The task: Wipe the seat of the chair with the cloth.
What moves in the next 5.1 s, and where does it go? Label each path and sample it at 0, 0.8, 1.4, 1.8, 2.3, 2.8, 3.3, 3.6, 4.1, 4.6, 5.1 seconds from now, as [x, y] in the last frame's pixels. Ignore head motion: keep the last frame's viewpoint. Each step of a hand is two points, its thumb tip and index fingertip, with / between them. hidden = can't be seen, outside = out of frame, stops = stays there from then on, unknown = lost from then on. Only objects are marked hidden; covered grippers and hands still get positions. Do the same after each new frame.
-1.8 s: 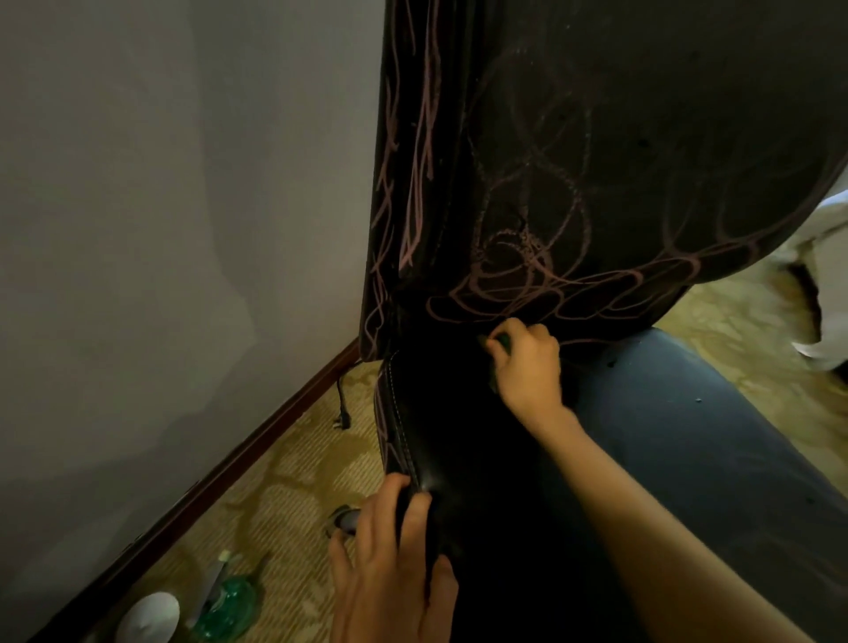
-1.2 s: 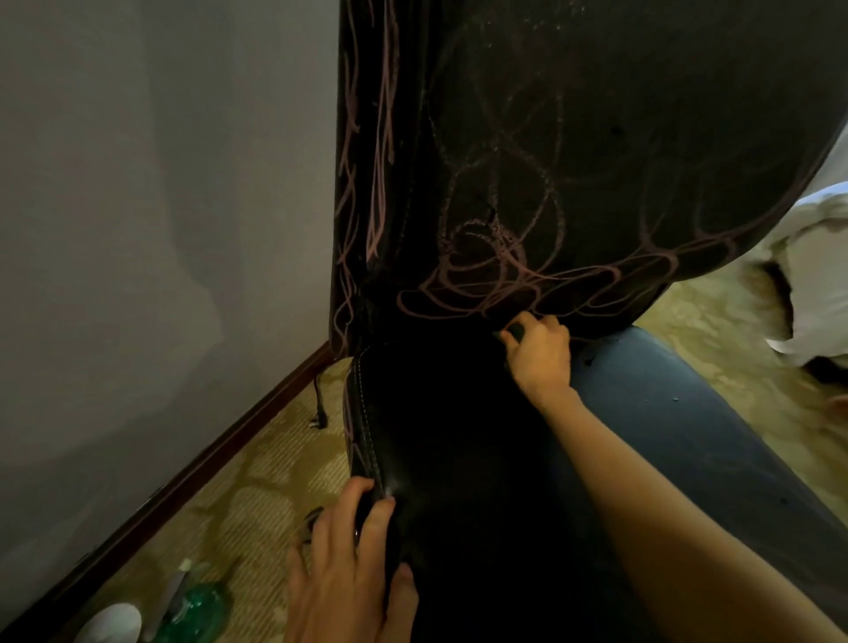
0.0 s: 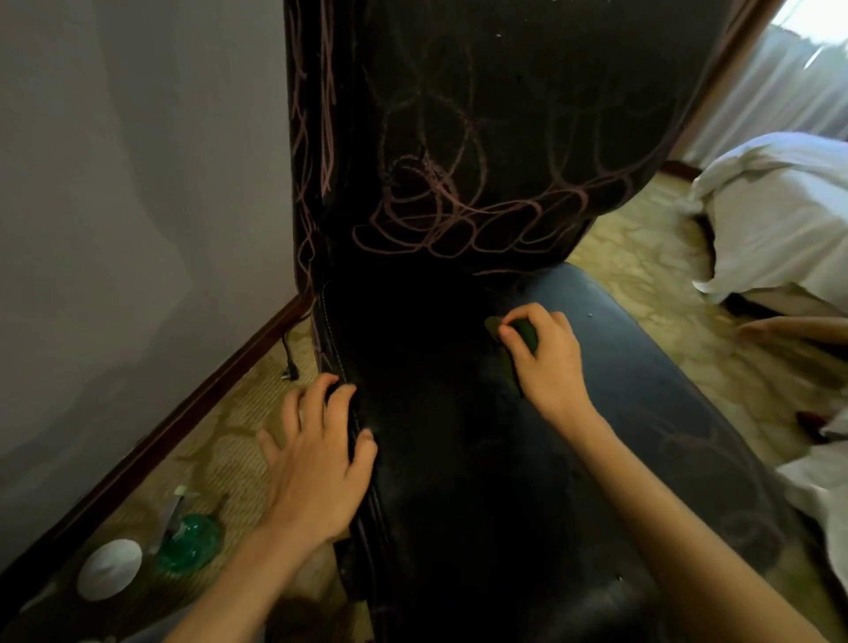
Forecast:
dark green cloth: [517, 338] [657, 588] [453, 638] [426, 620] outside outside outside outside outside outside [429, 607]
black leather swivel chair: [484, 345] [502, 351] [512, 365] stops
left hand: [373, 426]/[356, 383] [464, 590]/[438, 470] [401, 611]/[400, 517] [388, 585]/[377, 497] outside/[368, 531] [383, 636]/[363, 522] [369, 627]/[358, 516] [389, 623]/[359, 511] [367, 632]/[356, 516] [371, 642]/[362, 518] [365, 625]/[360, 516]
right hand: [502, 329]/[503, 322] [615, 553]/[628, 562] [421, 639]/[433, 611] [402, 632]/[419, 597] outside outside/[582, 640] outside outside outside outside [412, 637]/[412, 578]

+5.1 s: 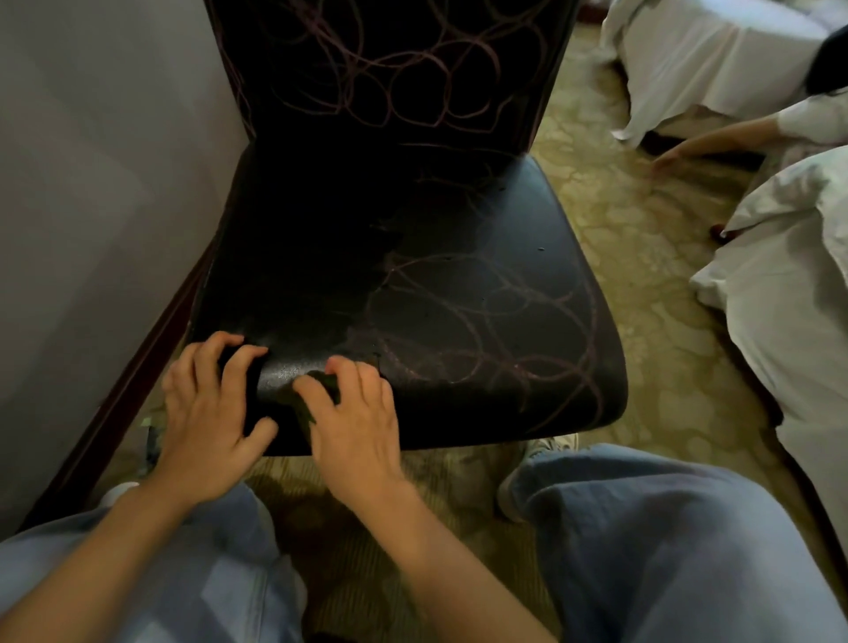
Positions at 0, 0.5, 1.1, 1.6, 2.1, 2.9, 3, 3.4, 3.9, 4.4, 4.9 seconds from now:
dark green cloth: [322, 395] [494, 374] [356, 337] [444, 315] [386, 294] [268, 260] [301, 258] [469, 253] [306, 218] [472, 215] [307, 193]
left hand: [273, 419]/[257, 355] [282, 421]/[265, 357] [274, 420]/[264, 358] [277, 422]/[267, 358] [266, 336]/[263, 324] [267, 341]/[261, 326] [268, 342]/[262, 330] [269, 339]/[265, 327] [276, 286]/[274, 284] [278, 288]/[276, 284] [281, 266]/[281, 267]
right hand: [314, 419]/[300, 377] [493, 370]/[494, 350] [339, 365]/[336, 335] [430, 304]/[429, 297] [379, 304]/[380, 289] [252, 258]/[254, 250] [289, 261]/[287, 248] [464, 249]/[467, 240] [302, 216]/[299, 204] [470, 208]/[472, 200] [305, 191]/[303, 185]

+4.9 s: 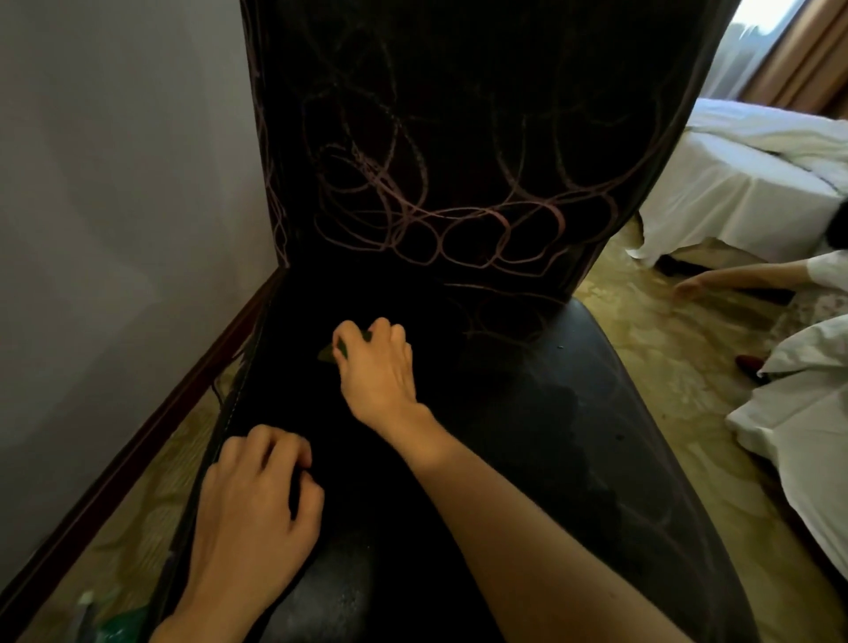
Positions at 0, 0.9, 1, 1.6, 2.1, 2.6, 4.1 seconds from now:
dark green cloth: [346, 349] [362, 294] [368, 292] [468, 270] [483, 276] [464, 275] [614, 381]
left hand: [308, 473]/[306, 466] [308, 475]/[308, 462] [310, 475]/[309, 460] [311, 482]/[311, 462] [308, 478]/[313, 451] [309, 477]/[312, 451] [304, 467]/[306, 445]
right hand: [344, 347]/[343, 338] [363, 290]/[366, 285] [370, 290]/[372, 285] [465, 268]/[469, 262] [483, 273]/[488, 269] [460, 271]/[464, 265] [597, 376]/[595, 382]

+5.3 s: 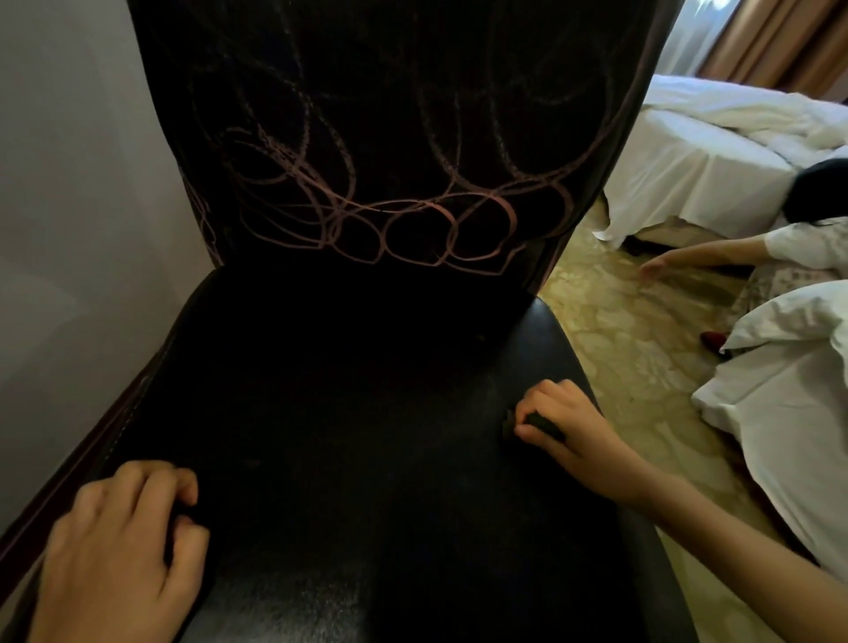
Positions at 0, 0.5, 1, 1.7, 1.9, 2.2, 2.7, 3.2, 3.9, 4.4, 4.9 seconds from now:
dark green cloth: [537, 424] [479, 305] [458, 407] outside [146, 513] [167, 378] outside outside outside outside outside
black leather swivel chair: [378, 369] [378, 369] [378, 369] [378, 369] [378, 369] [378, 369] [378, 369] [378, 369] [387, 385] [374, 390] [362, 377]
left hand: [189, 519]/[196, 494] [190, 519]/[195, 500] [182, 519]/[196, 501] outside outside outside outside outside outside outside outside
right hand: [517, 425]/[518, 428] [468, 299]/[473, 294] [433, 403]/[427, 402] outside [82, 524]/[106, 500] [140, 378]/[158, 361] outside outside outside outside outside

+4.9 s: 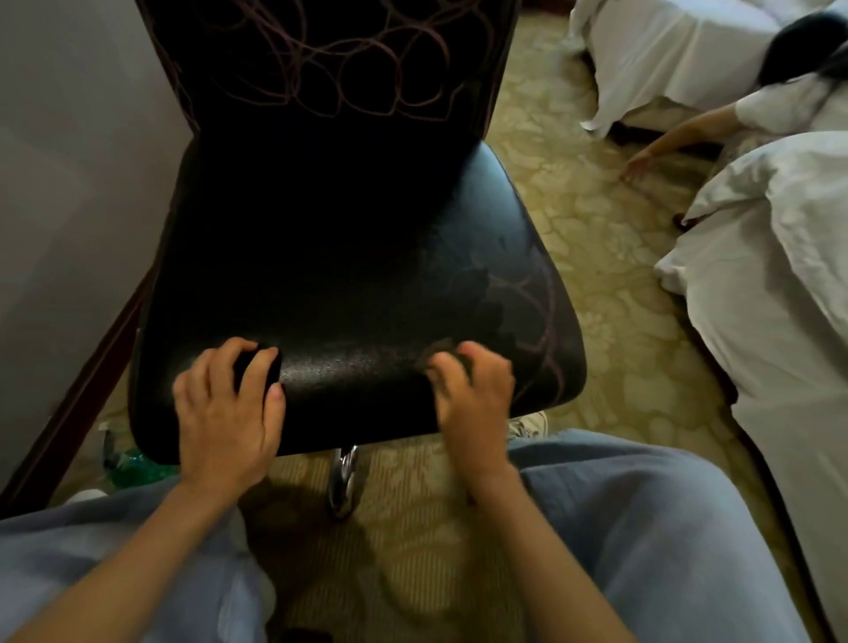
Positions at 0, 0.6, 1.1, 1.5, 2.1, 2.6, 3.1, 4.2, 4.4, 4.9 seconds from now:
dark green cloth: [450, 363] [389, 424] [517, 434] [549, 417] [533, 302] [513, 192] [522, 335] [500, 402] [497, 274] [434, 348]
black leather swivel chair: [344, 215] [356, 215] [357, 211] [351, 212] [350, 212] [354, 219] [354, 220] stops
left hand: [274, 383]/[259, 350] [259, 372]/[244, 338] [277, 377]/[268, 338] [282, 378]/[268, 339] [310, 346]/[292, 325] [344, 334]/[324, 319] [339, 332]/[319, 314] stops
right hand: [434, 373]/[437, 358] [380, 449]/[373, 421] [498, 436]/[508, 417] [536, 415]/[546, 405] [519, 296]/[519, 281] [500, 194]/[497, 192] [509, 330]/[508, 324] [482, 413]/[479, 397] [485, 262]/[483, 260] [423, 358]/[422, 347]

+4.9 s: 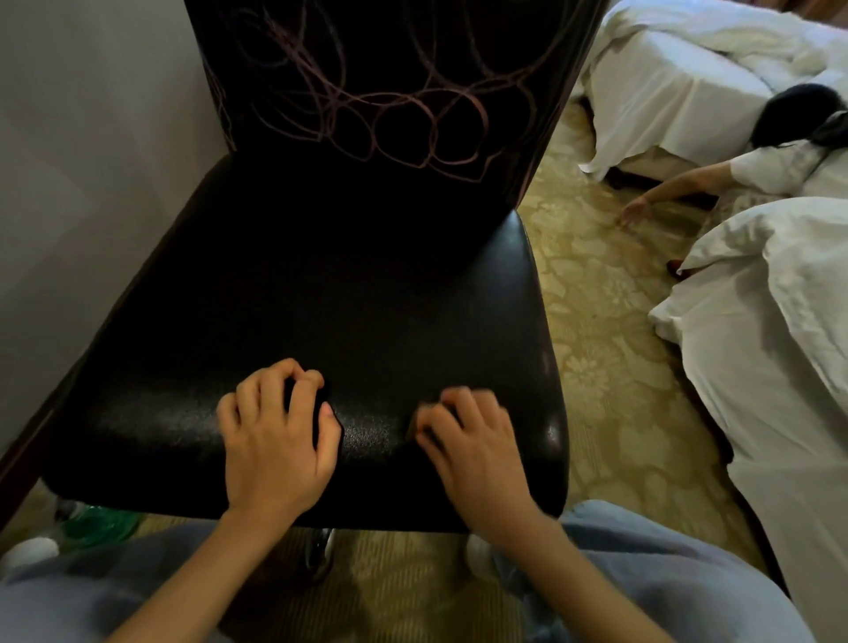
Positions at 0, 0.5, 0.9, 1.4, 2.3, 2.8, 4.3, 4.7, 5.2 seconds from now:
dark green cloth: [432, 424] [482, 274] [508, 432] [429, 274] [494, 449] [443, 586] [294, 519] [295, 540] [272, 536]
black leather swivel chair: [358, 265] [359, 265] [375, 267] [380, 268] [396, 268] [416, 307] [419, 335] [414, 339] [392, 346]
left hand: [322, 405]/[306, 381] [324, 403]/[308, 380] [312, 400]/[294, 376] [289, 393]/[278, 372] [249, 381]/[248, 358] [290, 531]/[293, 504] [161, 522]/[130, 548] [146, 533]/[126, 549] [55, 596]/[95, 578]
right hand: [420, 436]/[419, 421] [477, 265]/[476, 262] [500, 435]/[497, 422] [427, 263]/[426, 258] [479, 437]/[469, 435] [410, 580]/[412, 555] [304, 532]/[299, 493] [285, 547]/[286, 513] [267, 549]/[257, 522]

